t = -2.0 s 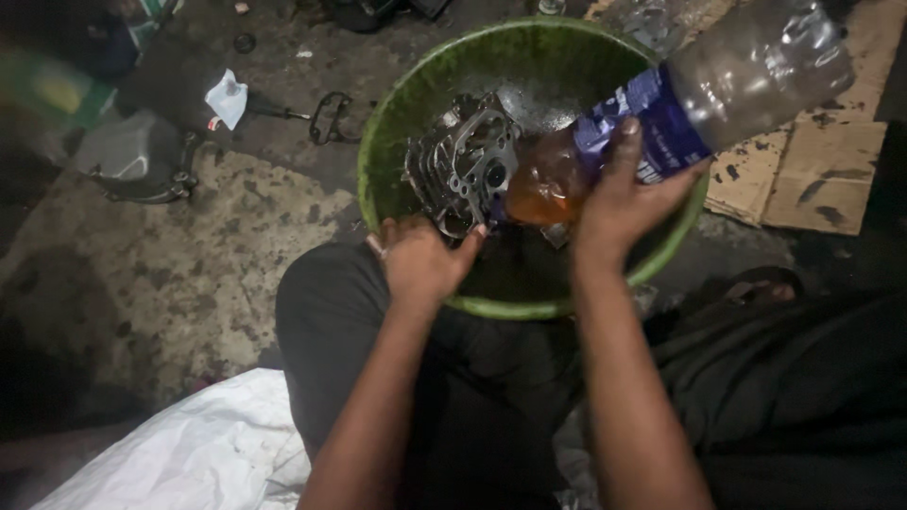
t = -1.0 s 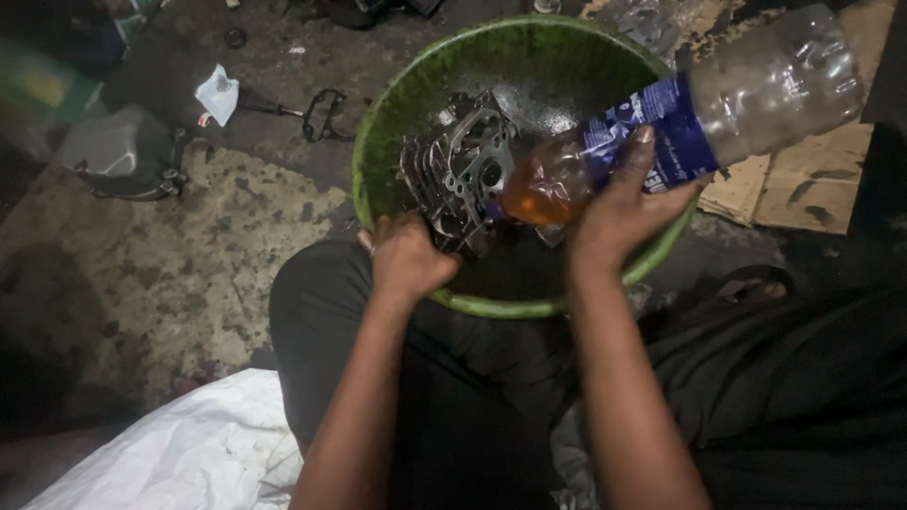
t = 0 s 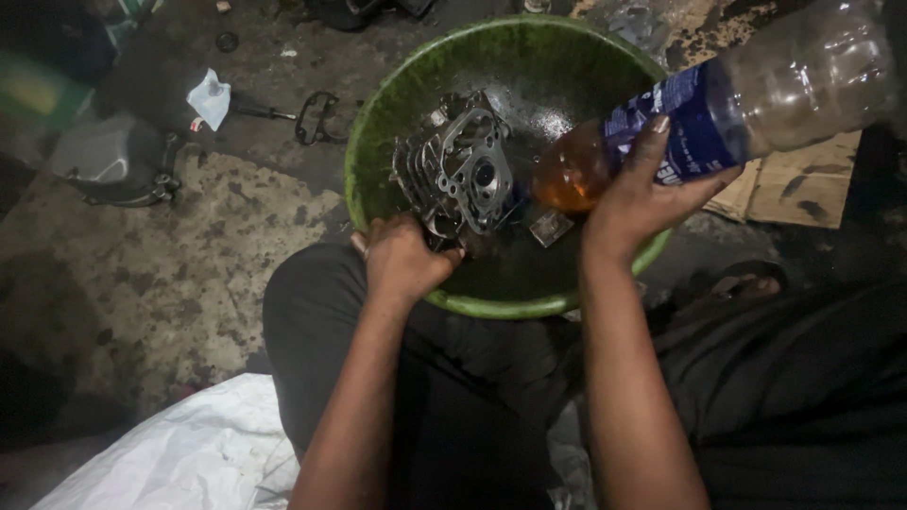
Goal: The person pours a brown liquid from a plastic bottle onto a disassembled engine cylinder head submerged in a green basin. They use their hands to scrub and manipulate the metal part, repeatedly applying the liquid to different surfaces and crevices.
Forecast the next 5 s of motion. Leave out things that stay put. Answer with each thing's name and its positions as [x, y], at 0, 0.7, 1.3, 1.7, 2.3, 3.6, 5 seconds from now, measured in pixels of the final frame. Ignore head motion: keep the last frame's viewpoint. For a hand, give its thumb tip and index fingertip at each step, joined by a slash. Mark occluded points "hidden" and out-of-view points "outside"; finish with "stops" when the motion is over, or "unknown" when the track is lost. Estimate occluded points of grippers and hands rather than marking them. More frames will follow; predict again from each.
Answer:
plastic bottle with blue label: [701, 116] [707, 114] [730, 35] outside outside outside outside
metal engine cylinder head: [453, 170] [454, 168] [460, 191] [450, 184] [444, 174] [471, 167] [481, 176]
left hand: [459, 255]/[419, 229] [459, 255]/[417, 233] [390, 179]/[382, 173] [404, 140]/[424, 125] [429, 169]/[425, 117] [450, 137]/[450, 127] [489, 172]/[476, 130]
right hand: [656, 130]/[750, 147] [663, 125]/[742, 132] [697, 58]/[753, 46] outside [588, 6]/outside outside outside

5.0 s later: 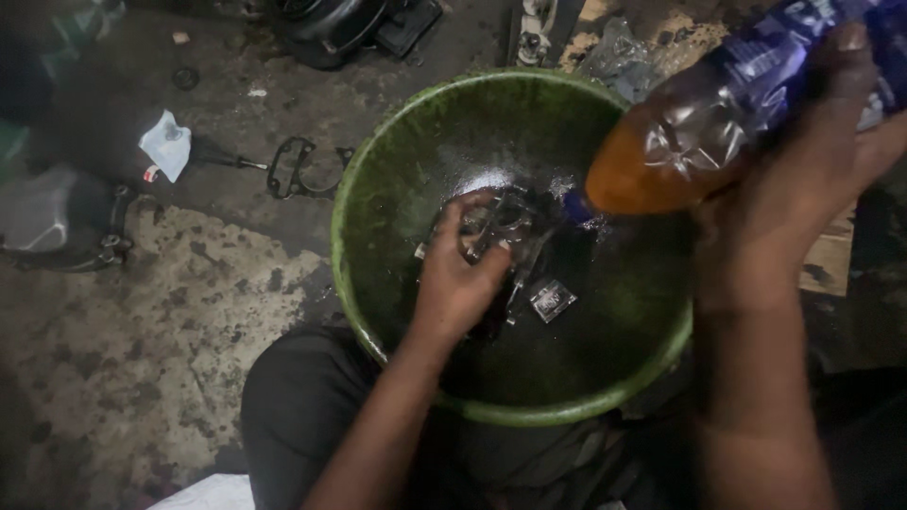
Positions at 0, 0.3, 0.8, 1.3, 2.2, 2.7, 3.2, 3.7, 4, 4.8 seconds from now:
plastic bottle with blue label: [794, 68] [799, 65] [790, 72] [761, 60] [832, 83] [823, 98] [838, 122] [834, 111] [845, 111] [809, 106]
metal engine cylinder head: [493, 252] [496, 252] [496, 258] [486, 254] [421, 71] [403, 115] [391, 98] [381, 99] [400, 91] [478, 217]
left hand: [503, 249]/[487, 199] [491, 247]/[498, 211] [500, 249]/[495, 214] [517, 251]/[497, 195] [299, 128]/[286, 133] [294, 193]/[272, 173] [244, 206]/[230, 115] [238, 204]/[232, 140] [280, 183]/[264, 159] [441, 214]/[433, 199]
right hand: [840, 91]/[888, 52] [819, 93]/[871, 52] [814, 80]/[817, 61] [780, 79]/[776, 47] outside/[870, 67] [899, 105]/[841, 61] outside outside/[868, 62] outside/[880, 63] outside/[847, 56]

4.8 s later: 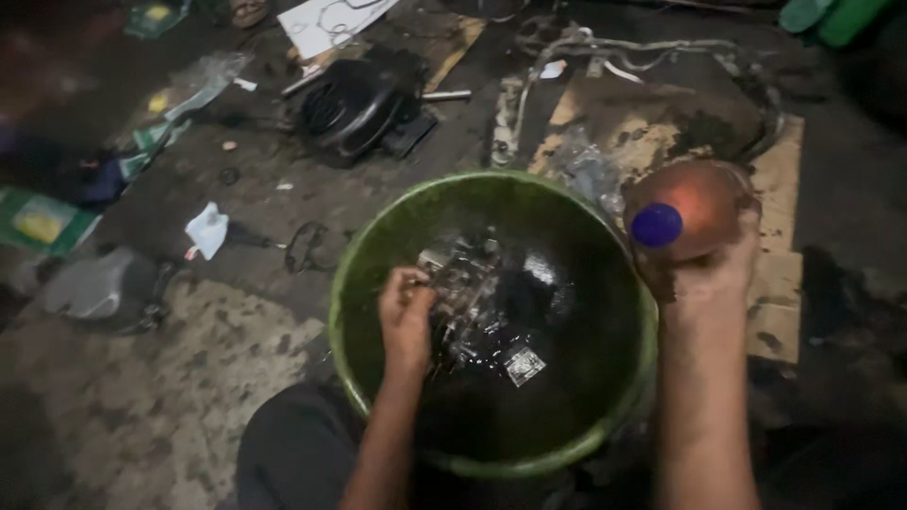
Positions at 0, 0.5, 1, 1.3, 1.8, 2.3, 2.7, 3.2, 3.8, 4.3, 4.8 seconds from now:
plastic bottle with blue label: [690, 207] [681, 173] [626, 219] [618, 190] [619, 195] [620, 190] [618, 195] [613, 197] [613, 203] [614, 206] [631, 200]
left hand: [432, 292]/[426, 280] [458, 331]/[455, 290] [468, 352]/[464, 297] [473, 347]/[458, 287] [473, 347]/[469, 306] [463, 359]/[463, 301] [468, 339]/[461, 293] [466, 342]/[460, 290] [462, 352]/[457, 292] stops
right hand: [749, 187]/[709, 173] [743, 150]/[692, 143] [625, 213]/[634, 204] [590, 210]/[635, 193] [608, 201]/[628, 190] [610, 202]/[638, 183] [595, 217]/[652, 190] [599, 212]/[643, 191] [593, 220]/[645, 191] [593, 220]/[642, 194] [614, 216]/[662, 186]

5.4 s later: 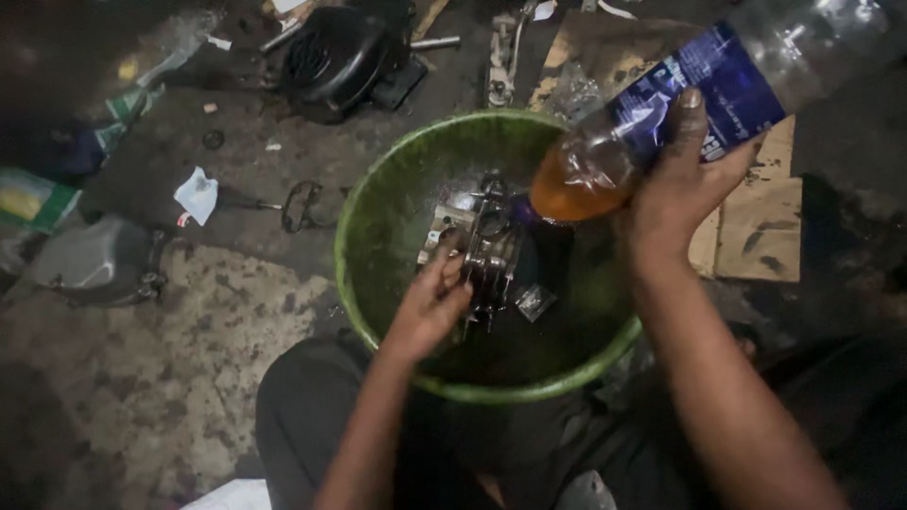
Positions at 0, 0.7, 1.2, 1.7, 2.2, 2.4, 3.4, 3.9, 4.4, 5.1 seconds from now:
plastic bottle with blue label: [701, 96] [698, 91] [687, 115] [678, 140] [682, 122] [678, 131] [675, 117] [667, 140] stops
metal engine cylinder head: [473, 249] [474, 242] [477, 239] [474, 238] [497, 226] stops
left hand: [472, 288]/[461, 228] [492, 259]/[482, 221] [495, 251]/[484, 210] [509, 227]/[485, 179] [505, 271]/[519, 232] [538, 303]/[517, 248] [531, 259]/[518, 215] [543, 261]/[516, 218] [497, 289]/[486, 258] [480, 298]/[489, 274]
right hand: [694, 108]/[735, 84] [695, 96]/[718, 87] [721, 99]/[687, 107] [721, 125]/[681, 126] [739, 107]/[700, 117] [732, 106]/[693, 107] [738, 103]/[689, 103] [724, 127]/[679, 121] [721, 121]/[675, 119] [722, 116]/[677, 121]

